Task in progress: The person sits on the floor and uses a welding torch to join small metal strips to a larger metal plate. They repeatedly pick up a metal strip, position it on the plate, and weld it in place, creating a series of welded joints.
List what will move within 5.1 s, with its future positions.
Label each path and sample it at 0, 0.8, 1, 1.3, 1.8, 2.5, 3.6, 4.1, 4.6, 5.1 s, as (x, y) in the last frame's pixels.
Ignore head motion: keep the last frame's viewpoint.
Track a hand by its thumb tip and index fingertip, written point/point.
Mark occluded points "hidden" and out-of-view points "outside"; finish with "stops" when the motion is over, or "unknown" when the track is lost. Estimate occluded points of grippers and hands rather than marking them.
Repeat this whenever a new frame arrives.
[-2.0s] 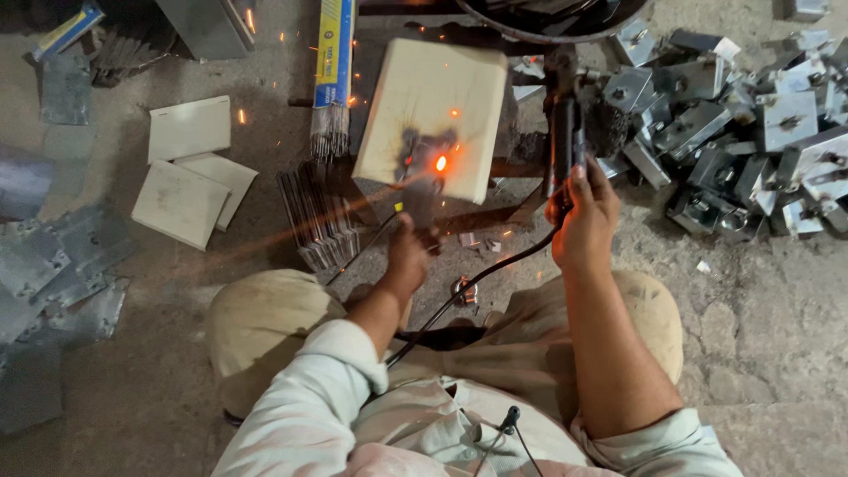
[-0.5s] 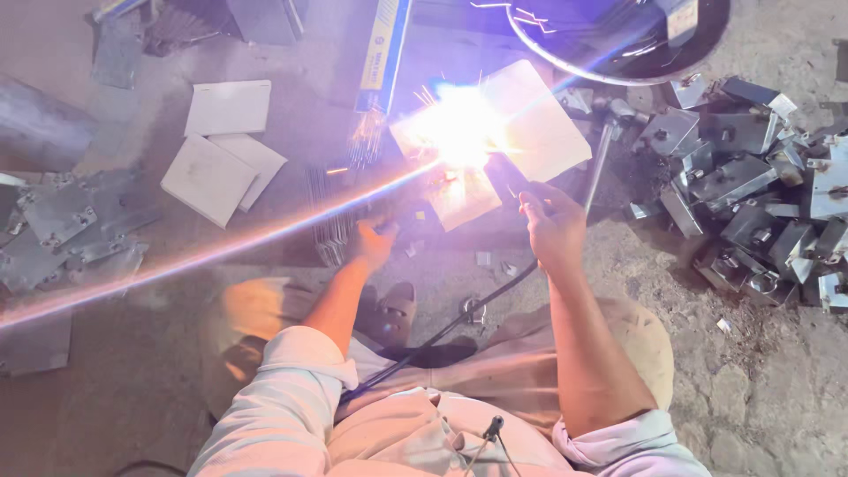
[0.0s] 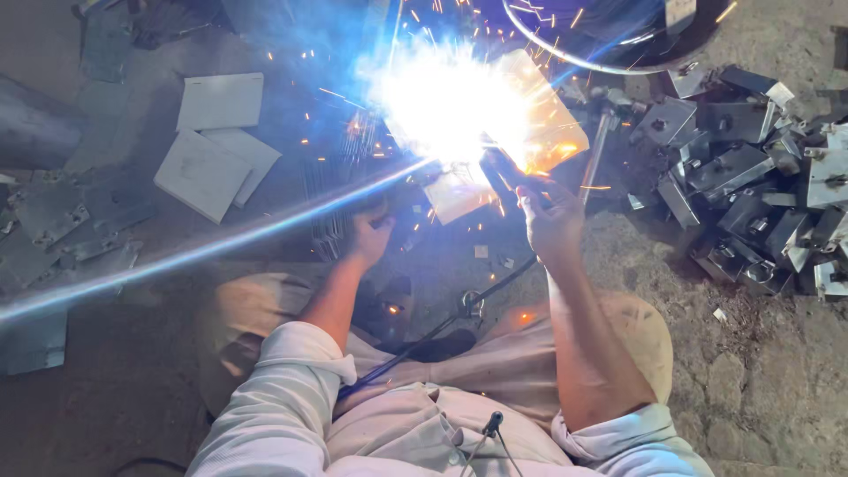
black welding electrode holder: (507, 172) (503, 167) (502, 167) (502, 167) (506, 160) (500, 167) (500, 171) (496, 156) (493, 167) (495, 171)

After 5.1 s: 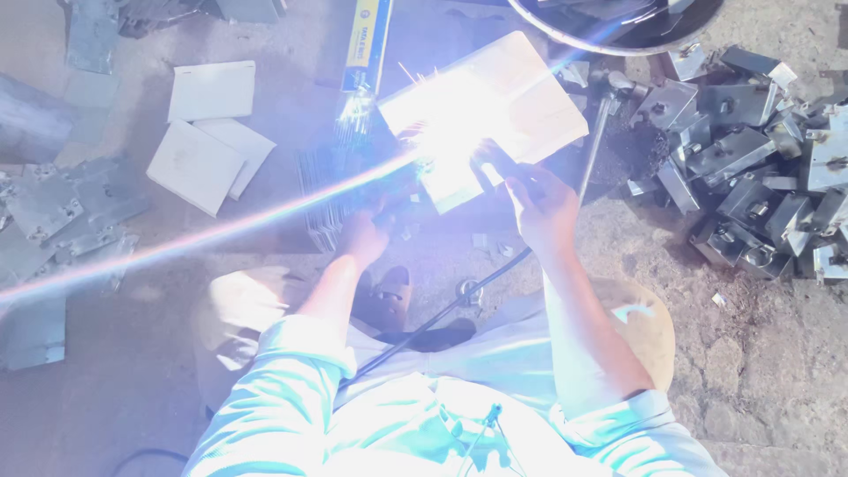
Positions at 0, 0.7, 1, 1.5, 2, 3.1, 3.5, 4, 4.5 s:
black welding electrode holder: (501, 163) (522, 136) (552, 144) (577, 223) (599, 277) (604, 272) (612, 264) (591, 278) (585, 288)
welding electrode rod: hidden hidden hidden hidden hidden (377, 161) (324, 223) (467, 246) (532, 274)
left hand: (392, 219)/(388, 202) (393, 213)/(384, 198) (341, 156)/(338, 151) (358, 132)/(352, 132) (380, 138)/(364, 135) (375, 204)/(362, 190) (263, 279)/(251, 274) (465, 264)/(470, 256) (496, 298)/(513, 279)
right hand: (511, 182)/(520, 170) (537, 169)/(551, 145) (571, 172)/(544, 165) (551, 269)/(561, 213) (582, 296)/(619, 272) (581, 287)/(621, 265) (580, 273)/(622, 259) (565, 283)/(598, 261) (560, 295)/(578, 275)

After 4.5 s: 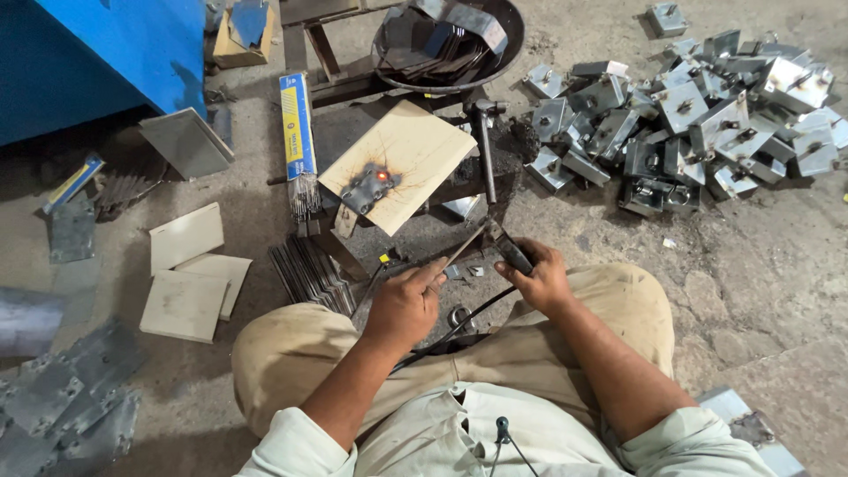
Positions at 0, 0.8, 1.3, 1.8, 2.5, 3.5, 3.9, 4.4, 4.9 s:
black welding electrode holder: (511, 252) (530, 236) (572, 258) hidden hidden (754, 292) (754, 292) (754, 292) hidden
cream metal plate with welded strip: (398, 166) (398, 166) (398, 166) (410, 167) (645, 155) outside outside outside hidden
welding electrode rod: (458, 250) (457, 231) hidden hidden hidden hidden hidden hidden hidden
left hand: (441, 280)/(446, 260) (403, 260)/(411, 246) (407, 227)/(403, 216) (353, 223)/(363, 235) (522, 83)/(520, 98) (672, 230)/(665, 241) (657, 242)/(654, 250) (598, 268)/(598, 262) (349, 284)/(342, 272)
right hand: (498, 267)/(507, 249) (518, 246)/(522, 229) (596, 246)/(573, 245) (696, 342)/(658, 352) (758, 243)/(681, 248) outside outside (787, 316)/(775, 315) (538, 210)/(531, 203)

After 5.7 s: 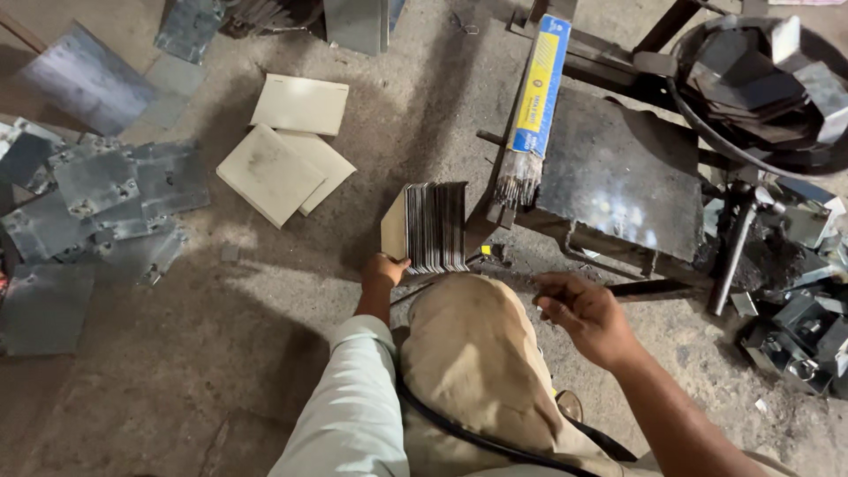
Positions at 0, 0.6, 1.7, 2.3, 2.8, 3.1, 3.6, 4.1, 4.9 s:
cream metal plate: (395, 225) (371, 215) (675, 232) (650, 209) (659, 211) (674, 217) (670, 225) stops
dark bent metal strip: hidden hidden hidden hidden hidden hidden hidden (742, 103) (690, 311)
left hand: (411, 261)/(397, 267) (369, 239)/(369, 238) (618, 251)/(650, 249) (591, 253)/(613, 247) (618, 276)/(622, 251) (645, 281)/(637, 270) (650, 266)/(646, 260) (645, 268)/(644, 264) (651, 342)/(651, 330)
right hand: (546, 303)/(539, 284) (613, 323)/(604, 306) (703, 377)/(693, 363) (708, 388)/(699, 371) (711, 378)/(701, 362) (761, 313)/(752, 302) (844, 197)/outside (718, 143)/(719, 131) (740, 290)/(744, 278)

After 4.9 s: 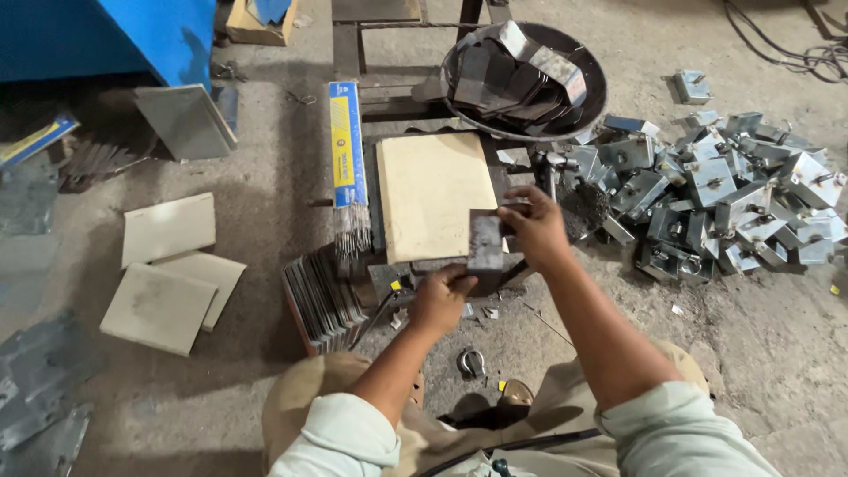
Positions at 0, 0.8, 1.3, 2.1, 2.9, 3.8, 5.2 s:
cream metal plate: (439, 196) (439, 196) (432, 184) (434, 183) (427, 180) stops
dark bent metal strip: (486, 244) (437, 235) (440, 234) (440, 235) (441, 234) (438, 228) (435, 228)
left hand: (476, 283)/(474, 274) (433, 253)/(427, 242) (435, 253)/(427, 242) (437, 254)/(429, 242) (438, 252)/(430, 240) (436, 248)/(427, 243) (432, 249)/(421, 237)
right hand: (504, 209)/(505, 199) (497, 232)/(503, 229) (497, 231)/(504, 229) (499, 232)/(505, 232) (520, 233)/(522, 232) (670, 348)/(652, 351) (561, 285)/(599, 249)

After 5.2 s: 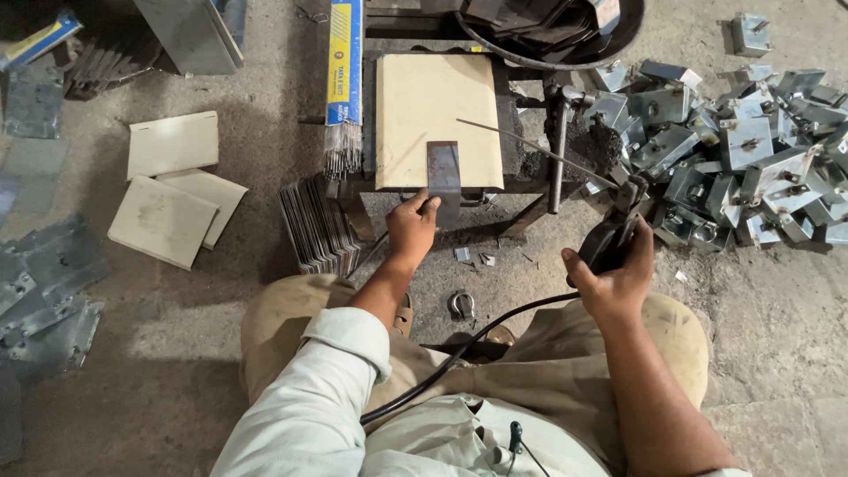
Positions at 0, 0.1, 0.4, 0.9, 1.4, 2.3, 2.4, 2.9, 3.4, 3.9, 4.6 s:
black welding electrode holder: (611, 236) (602, 242) (570, 256) (560, 262) (561, 264) (566, 265) (561, 263) (558, 274) (604, 266) (601, 257) (597, 253)
welding electrode rod: (537, 148) (528, 154) (505, 181) (496, 188) (498, 191) (503, 185) (498, 190) (496, 205) (534, 170) (535, 175) (541, 179)
left hand: (438, 200)/(429, 186) (438, 199)/(429, 185) (438, 200)/(427, 197) (438, 201)/(418, 208) (438, 199)/(418, 211) (437, 200)/(417, 212) (437, 201)/(418, 213) (436, 202)/(416, 215) stops
right hand: (567, 252)/(616, 219) (563, 259)/(612, 217) (538, 277)/(584, 227) (534, 283)/(570, 231) (533, 283)/(573, 231) (535, 287)/(573, 234) (536, 287)/(574, 234) (534, 295)/(562, 245) (557, 287)/(598, 244) (561, 275)/(600, 247) (558, 271)/(593, 241)

